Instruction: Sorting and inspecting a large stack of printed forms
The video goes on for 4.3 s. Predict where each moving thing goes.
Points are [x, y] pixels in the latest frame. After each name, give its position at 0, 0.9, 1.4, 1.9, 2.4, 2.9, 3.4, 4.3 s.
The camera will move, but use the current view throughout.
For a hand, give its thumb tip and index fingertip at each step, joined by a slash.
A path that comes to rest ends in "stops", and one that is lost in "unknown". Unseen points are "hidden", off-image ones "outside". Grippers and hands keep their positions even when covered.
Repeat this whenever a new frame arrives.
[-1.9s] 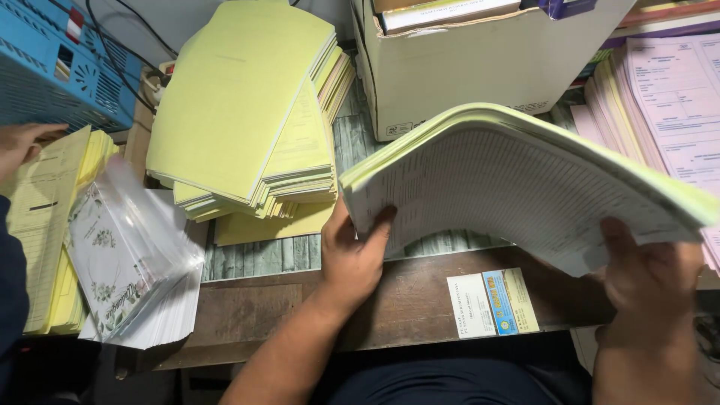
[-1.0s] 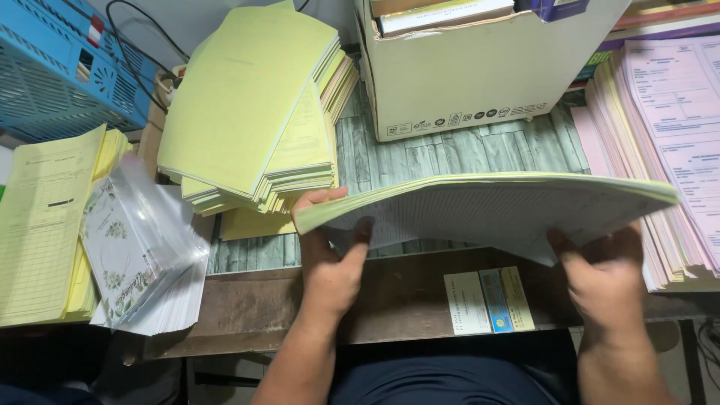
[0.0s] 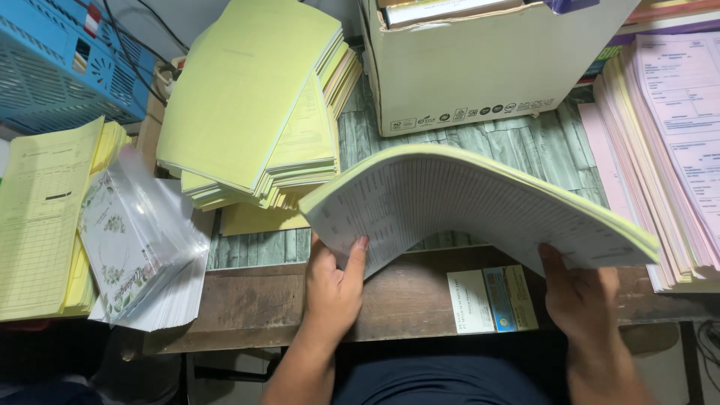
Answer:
stack of white and yellow printed forms: [467, 197] [464, 257] [460, 260] [460, 249] [454, 242] [498, 214] [503, 215] [497, 217]
left hand: [361, 242]/[355, 221] [363, 270]/[367, 230] [372, 280]/[370, 230] [359, 271]/[351, 234] [364, 256]/[365, 230] [352, 247]/[352, 227] [361, 245]/[345, 227] [367, 235]/[350, 220]
right hand: [549, 251]/[556, 244] [540, 300]/[548, 244] [550, 294]/[554, 220] [553, 276]/[548, 223] [550, 259]/[559, 226] [587, 236]/[623, 219] [614, 232]/[635, 225] [569, 236]/[588, 216]

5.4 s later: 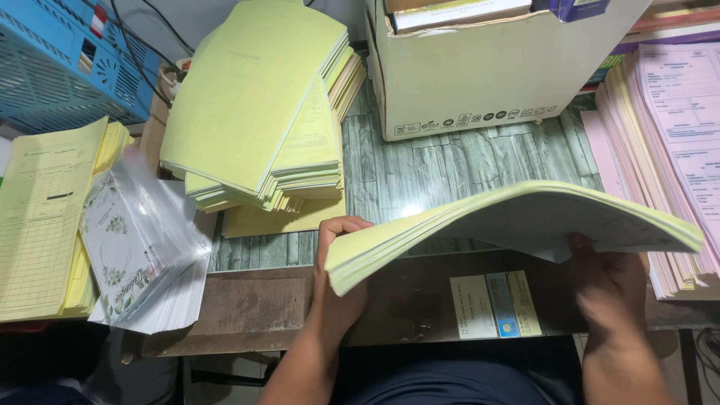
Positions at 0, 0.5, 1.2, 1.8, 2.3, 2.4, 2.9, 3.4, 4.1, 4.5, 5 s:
stack of white and yellow printed forms: [518, 219] [499, 201] [503, 229] [493, 221] [491, 231] [485, 221] [484, 235] [474, 261] [500, 229] [516, 228] [512, 214]
left hand: [372, 252]/[360, 232] [369, 237]/[363, 218] [357, 241]/[351, 218] [353, 262]/[340, 232] [359, 253]/[336, 232] [351, 241]/[335, 218] [354, 240]/[355, 216] [370, 249]/[370, 211] [372, 263]/[357, 222] [378, 244]/[367, 213] [380, 247]/[377, 226]
right hand: [575, 233]/[576, 219] [567, 233]/[579, 214] [620, 231]/[619, 217] [583, 244]/[584, 224] [588, 261]/[611, 227] [565, 241]/[574, 232] [597, 256]/[604, 216] [575, 275]/[564, 237] [594, 268]/[633, 249] [577, 254]/[627, 229] [578, 257]/[577, 253]

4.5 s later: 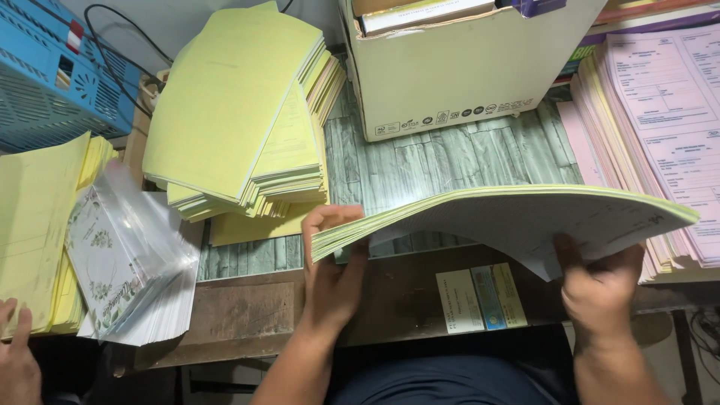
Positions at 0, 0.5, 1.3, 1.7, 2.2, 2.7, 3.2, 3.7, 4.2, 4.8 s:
stack of white and yellow printed forms: [495, 219] [492, 206] [456, 249] [436, 249] [458, 253] [440, 245] [469, 212] [473, 209] [447, 236] [440, 246]
left hand: [359, 241]/[347, 211] [363, 244]/[359, 224] [366, 272]/[370, 224] [361, 267]/[354, 235] [368, 304]/[397, 258] [351, 244]/[352, 223] [349, 244]/[336, 223] [370, 248]/[321, 218] [354, 244]/[352, 218] [359, 255]/[344, 229]
right hand: [558, 242]/[604, 215] [559, 245]/[559, 241] [532, 284]/[542, 221] [523, 304]/[526, 232] [531, 275]/[526, 211] [525, 241]/[519, 221] [574, 231]/[573, 240] [560, 243]/[572, 225] [534, 236]/[526, 215] [525, 302]/[523, 234]

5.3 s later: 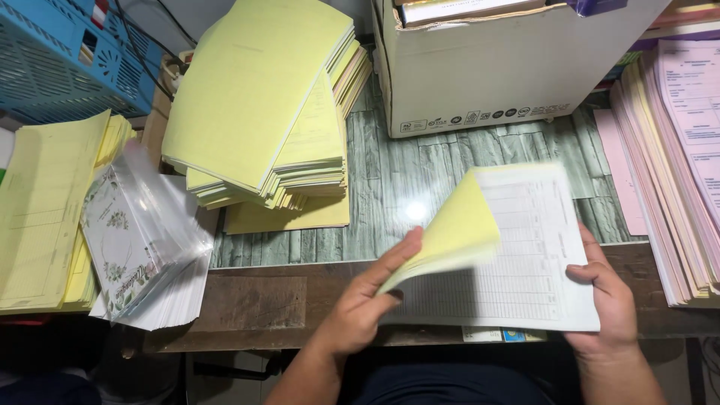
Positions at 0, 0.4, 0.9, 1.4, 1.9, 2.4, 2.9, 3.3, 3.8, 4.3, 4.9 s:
stack of white and yellow printed forms: [489, 253] [473, 249] [459, 255] [483, 243] [503, 202] [496, 196] [481, 252] [478, 268] [479, 268] [473, 269] [487, 249]
left hand: [398, 299]/[418, 244] [372, 265]/[364, 216] [387, 281]/[375, 219] [381, 271]/[373, 215] [381, 235]/[359, 192] [367, 225]/[362, 206] [377, 241]/[373, 221] [385, 270]/[383, 232] [380, 278]/[378, 225] [392, 296]/[375, 239] [385, 262]/[394, 238]
right hand: [574, 270]/[567, 221] [565, 283]/[576, 218] [532, 320]/[529, 230] [576, 268]/[558, 220] [599, 232]/[643, 188] [605, 236]/[629, 222] [583, 242]/[584, 211] [566, 283]/[565, 225] [560, 319]/[562, 243] [566, 289]/[566, 223] [575, 274]/[576, 241]

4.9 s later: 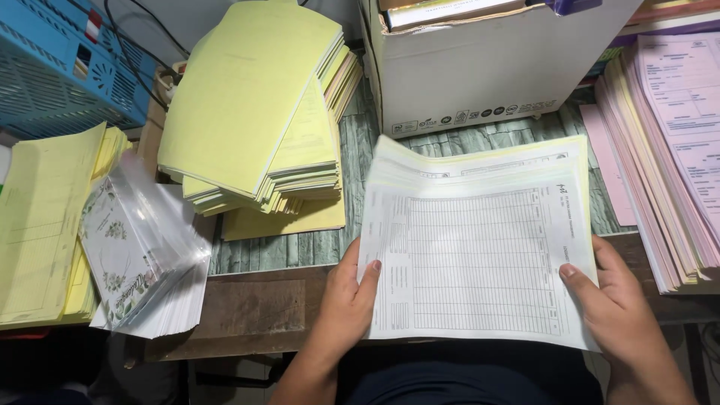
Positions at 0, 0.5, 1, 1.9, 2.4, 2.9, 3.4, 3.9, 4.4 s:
stack of white and yellow printed forms: [477, 245] [505, 209] [501, 211] [417, 168] [504, 167] [513, 172] [516, 148] [487, 200] [469, 260]
left hand: [378, 261]/[386, 237] [373, 227]/[368, 209] [368, 226]/[343, 206] [355, 219]/[333, 210] [394, 234]/[390, 219] [396, 221]/[385, 192] [384, 246]/[380, 221] [396, 253]/[399, 210] [416, 305]/[410, 246]
right hand: [564, 266]/[564, 234] [589, 223]/[607, 215] [598, 238]/[630, 213] [525, 264]/[530, 224] [531, 242]/[534, 235] [555, 226]/[567, 195] [551, 213]/[579, 180] [538, 235]/[540, 201] [509, 292]/[519, 234]

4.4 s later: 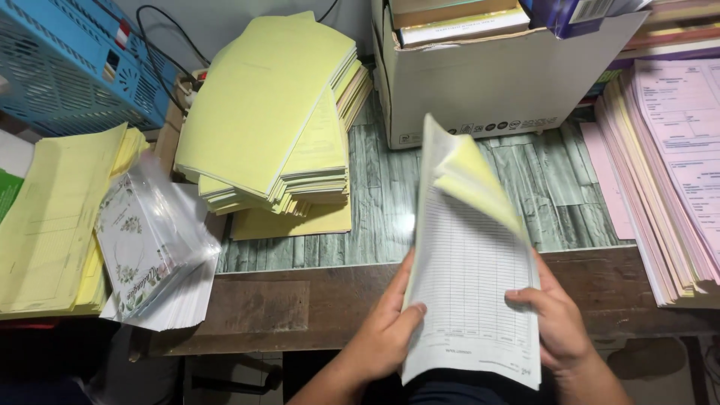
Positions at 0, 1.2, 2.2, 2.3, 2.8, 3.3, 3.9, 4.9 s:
stack of white and yellow printed forms: [472, 264] [467, 280] [532, 175] [541, 176] [521, 187] [490, 240] [495, 225] [486, 217]
left hand: [420, 305]/[416, 248] [405, 287]/[404, 237] [418, 214]/[406, 175] [425, 224]/[406, 184] [366, 236]/[349, 228] [359, 248]/[358, 232] [356, 258]/[357, 241] [372, 257]/[354, 243]
right hand: [510, 297]/[521, 243] [513, 297]/[504, 262] [581, 209]/[630, 172] [601, 204]/[656, 160] [628, 265]/[630, 238] [578, 253]/[591, 273] [587, 270]/[627, 259] [547, 265]/[569, 240]

